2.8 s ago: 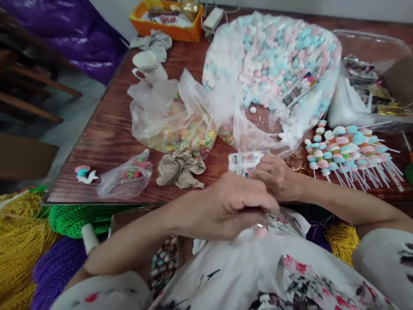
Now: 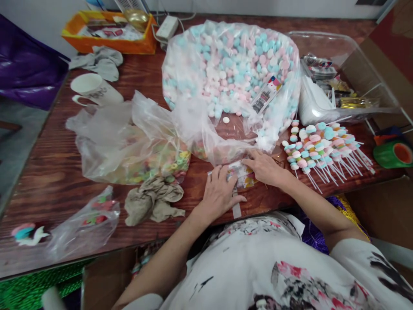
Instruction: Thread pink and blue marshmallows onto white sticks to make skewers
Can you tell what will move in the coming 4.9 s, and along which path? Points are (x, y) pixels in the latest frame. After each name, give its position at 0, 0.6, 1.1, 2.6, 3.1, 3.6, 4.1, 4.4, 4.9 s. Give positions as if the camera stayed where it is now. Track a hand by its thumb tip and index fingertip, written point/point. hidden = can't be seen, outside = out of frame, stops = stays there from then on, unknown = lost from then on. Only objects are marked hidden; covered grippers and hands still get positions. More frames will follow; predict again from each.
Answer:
stack of printed clear wrappers: (232, 177) (236, 186) (234, 187) (233, 180) (235, 178) (233, 182) stops
left hand: (244, 197)/(237, 179) (241, 197)/(241, 188) (215, 162)/(215, 158) (240, 187)/(244, 186) (241, 184)/(245, 181) (241, 182)/(241, 181) (241, 181)/(238, 188) (239, 187)/(241, 188) (235, 188)/(237, 192)
right hand: (254, 168)/(242, 163) (261, 170)/(250, 167) (255, 162)/(247, 160) (294, 170)/(287, 163) (320, 172)/(313, 165) (310, 169)/(303, 166) (316, 169)/(312, 169) (325, 144)/(320, 147) (312, 130)/(313, 132)

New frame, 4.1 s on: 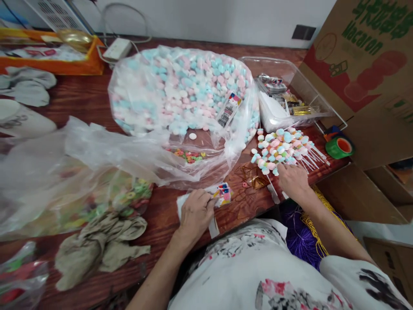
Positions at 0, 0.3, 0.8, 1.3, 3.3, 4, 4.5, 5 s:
pink and blue marshmallow skewer: hidden hidden hidden hidden hidden (239, 166) (198, 178) (228, 157)
left hand: (214, 197)/(212, 205) (213, 204)/(216, 205) (208, 206)/(212, 210) (210, 205)/(214, 208) (205, 203)/(206, 205) (213, 203)/(214, 208) (216, 205)/(212, 211) (202, 204)/(203, 203)
right hand: (283, 171)/(280, 171) (284, 148)/(281, 151) (272, 137)/(274, 139) (268, 138)/(269, 142) unknown

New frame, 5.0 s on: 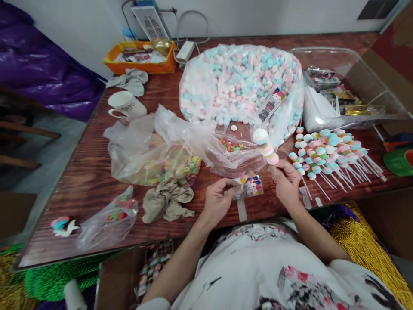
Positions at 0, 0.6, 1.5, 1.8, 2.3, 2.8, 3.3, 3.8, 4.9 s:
pink and blue marshmallow skewer: (267, 149) (278, 171) (239, 170) (258, 157) (269, 183) (281, 185) (279, 197) (269, 195) (255, 196)
single printed clear wrapper: (243, 182) (244, 184) (245, 185) (247, 182) (241, 183) (243, 185) (250, 200) (249, 195) (248, 196)
left hand: (238, 187)/(239, 186) (244, 187)/(242, 192) (254, 189)/(251, 191) (249, 188)/(249, 190) (241, 188)/(236, 192) (245, 194)/(240, 198) (254, 200)/(250, 204) (255, 202)/(256, 195) (260, 206)/(259, 200)
right hand: (271, 169)/(272, 170) (288, 186)/(288, 183) (261, 183)/(256, 183) (268, 177)/(266, 175) (297, 189)/(289, 185) (310, 188)/(302, 186) (310, 191)/(299, 192) (299, 195)/(288, 193) (279, 194)/(276, 196)

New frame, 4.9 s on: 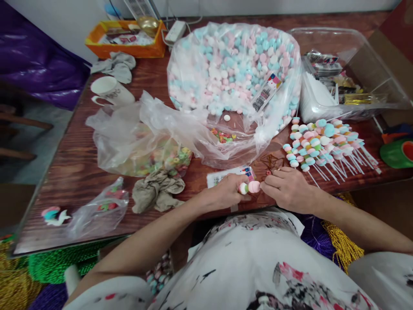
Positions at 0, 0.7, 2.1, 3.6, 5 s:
pink and blue marshmallow skewer: (244, 188) (237, 185) (221, 174) (209, 168) (204, 173)
single printed clear wrapper: (238, 188) (232, 186) (182, 155) (169, 150) (192, 167)
left hand: (250, 197)/(249, 192) (235, 189)/(231, 190) (192, 149)/(199, 163) (184, 164)/(197, 159) (189, 164)/(199, 169)
right hand: (267, 186)/(265, 188) (260, 180)/(258, 185) (244, 184)/(238, 186) (226, 179)/(229, 188) (229, 183)/(235, 192)

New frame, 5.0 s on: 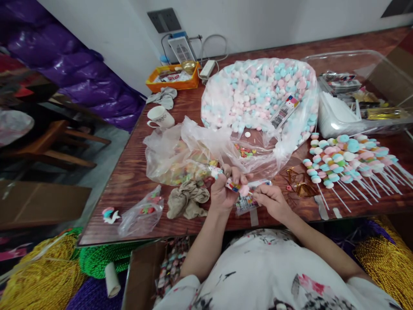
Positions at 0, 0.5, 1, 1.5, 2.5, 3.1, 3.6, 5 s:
pink and blue marshmallow skewer: (233, 183) (230, 181) (232, 182) (230, 184) (224, 175) (235, 195) (245, 212) hidden
single printed clear wrapper: (223, 177) (219, 174) (224, 178) (224, 180) (223, 174) (250, 189) (245, 212) hidden
left hand: (224, 175)/(229, 180) (234, 186)/(236, 183) (230, 173)/(231, 181) (225, 179)/(230, 183) (248, 174)/(258, 185) (248, 197)/(250, 195) (253, 192)/(254, 199) unknown
right hand: (254, 195)/(259, 204) (251, 191)/(252, 200) (258, 192)/(256, 194) (252, 192)/(260, 204) (252, 193)/(253, 202) (265, 195)/(263, 201) (257, 195)/(256, 195) unknown

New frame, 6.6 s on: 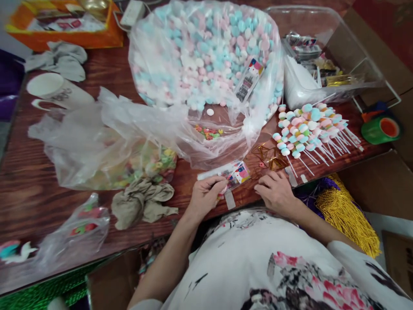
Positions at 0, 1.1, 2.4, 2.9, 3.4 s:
pink and blue marshmallow skewer: (219, 195) (226, 187) (217, 217) (216, 223) (221, 177)
single printed clear wrapper: (220, 193) (227, 184) (217, 217) (216, 223) (221, 177)
gold twist tie: hidden (235, 184) (233, 197) (233, 193) (232, 189)
left hand: (226, 182)/(227, 186) (234, 184)/(237, 184) (238, 213)/(236, 212) (238, 234)/(250, 214) (195, 153)/(198, 159)
right hand: (258, 192)/(255, 192) (239, 180)/(227, 180) (245, 211)/(245, 217) (244, 225)/(245, 224) (240, 190)/(240, 193)

